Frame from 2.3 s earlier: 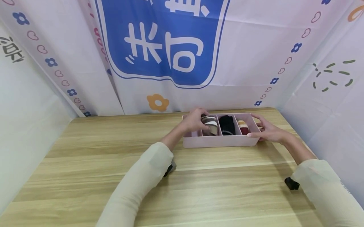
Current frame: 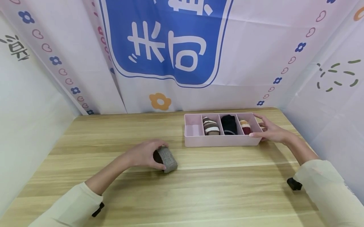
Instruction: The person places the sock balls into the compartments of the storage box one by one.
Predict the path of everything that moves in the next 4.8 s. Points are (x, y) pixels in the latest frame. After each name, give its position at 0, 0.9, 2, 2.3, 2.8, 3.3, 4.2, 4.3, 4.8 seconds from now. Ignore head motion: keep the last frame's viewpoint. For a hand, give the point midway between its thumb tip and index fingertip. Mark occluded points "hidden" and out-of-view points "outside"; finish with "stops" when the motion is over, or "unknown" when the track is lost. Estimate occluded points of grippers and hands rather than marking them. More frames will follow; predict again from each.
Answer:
gray and dark brown sock ball: (165, 160) (166, 158) (170, 140) (173, 135) (179, 128) (182, 123) (188, 119) (189, 118) (192, 119)
left hand: (162, 157) (165, 157) (167, 140) (171, 134) (176, 127) (179, 121) (186, 117) (187, 117) (190, 118)

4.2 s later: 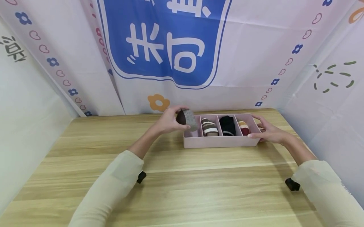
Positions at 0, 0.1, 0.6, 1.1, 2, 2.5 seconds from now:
gray and dark brown sock ball: (187, 120) (188, 119) (191, 120) (193, 124) (192, 128) (192, 128)
left hand: (184, 118) (185, 118) (189, 119) (190, 123) (189, 126) (172, 122)

